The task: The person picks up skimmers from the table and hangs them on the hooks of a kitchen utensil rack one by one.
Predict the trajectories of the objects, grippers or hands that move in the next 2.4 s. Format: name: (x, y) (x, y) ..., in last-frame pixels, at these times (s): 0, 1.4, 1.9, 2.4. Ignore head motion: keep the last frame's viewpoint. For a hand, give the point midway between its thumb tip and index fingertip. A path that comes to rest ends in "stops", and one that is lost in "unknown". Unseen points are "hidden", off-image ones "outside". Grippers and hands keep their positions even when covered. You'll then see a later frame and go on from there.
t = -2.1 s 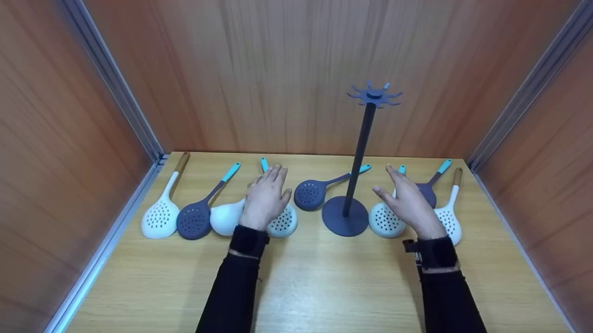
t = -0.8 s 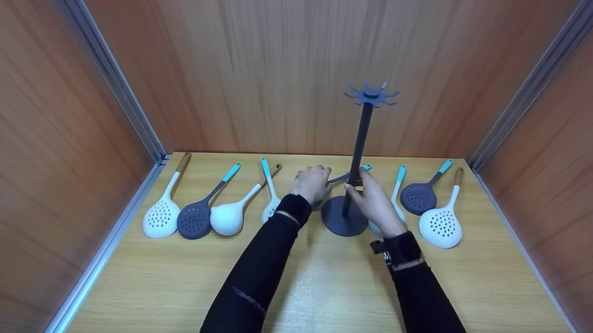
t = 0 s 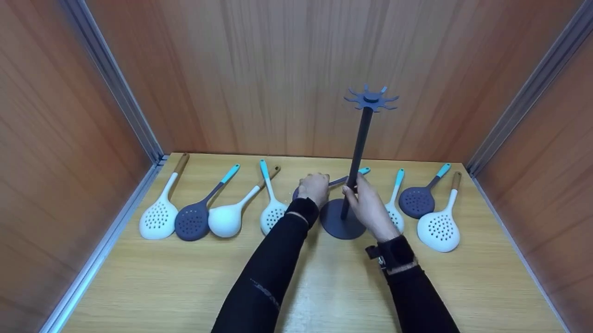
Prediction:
dark gray skimmer with turquoise handle: (331, 184) (337, 183) (336, 179) (333, 170)
left hand: (320, 186) (328, 182) (325, 180) (322, 172)

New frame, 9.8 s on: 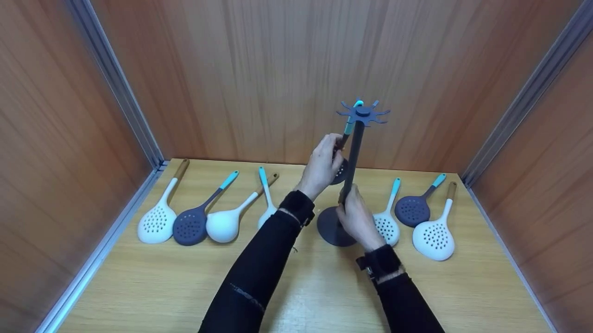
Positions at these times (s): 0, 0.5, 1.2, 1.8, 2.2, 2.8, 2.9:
dark gray skimmer with turquoise handle: (343, 143) (344, 146) (347, 154) (346, 156) stops
left hand: (338, 145) (338, 149) (343, 155) (343, 159) (342, 158) (333, 158) (329, 158)

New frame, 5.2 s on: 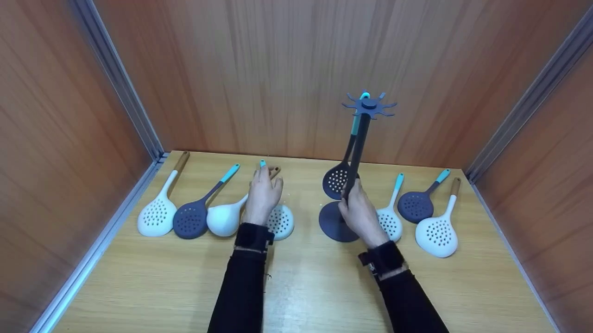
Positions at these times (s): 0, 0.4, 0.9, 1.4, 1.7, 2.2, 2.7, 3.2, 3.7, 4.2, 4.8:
pale blue skimmer with turquoise handle: (275, 203) (275, 203) (273, 193) (272, 194) (272, 193) (271, 186) (271, 180) (270, 174) (269, 170) (270, 168) (273, 166)
left hand: (272, 172) (267, 177) (267, 184) (269, 188) (268, 188) (268, 183) (267, 176) (266, 171) (267, 166) (269, 164) (273, 161)

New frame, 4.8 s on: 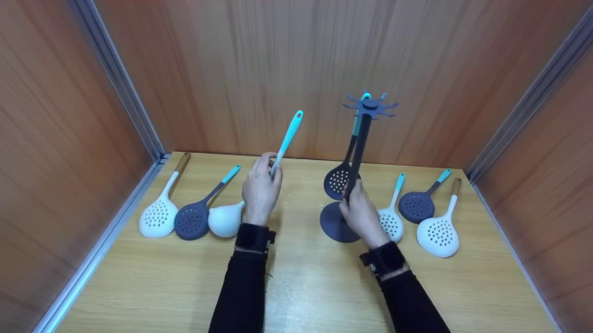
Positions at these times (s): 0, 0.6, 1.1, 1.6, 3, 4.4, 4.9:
pale blue skimmer with turquoise handle: (275, 166) (280, 165) (285, 163) (291, 160) (309, 156) (317, 144) (318, 146)
left hand: (274, 161) (279, 160) (284, 156) (290, 155) (307, 153) (314, 145) (316, 146)

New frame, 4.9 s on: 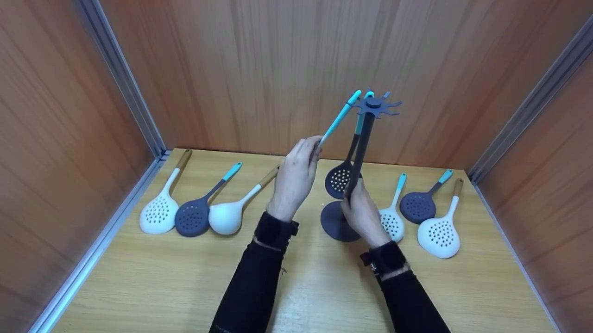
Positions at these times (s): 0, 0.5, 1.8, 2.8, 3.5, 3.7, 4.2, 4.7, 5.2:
pale blue skimmer with turquoise handle: (320, 144) (323, 148) (333, 156) (338, 156) stops
left hand: (317, 145) (320, 148) (328, 157) (316, 163) (289, 163) (283, 163) (273, 167) (262, 175) (252, 183)

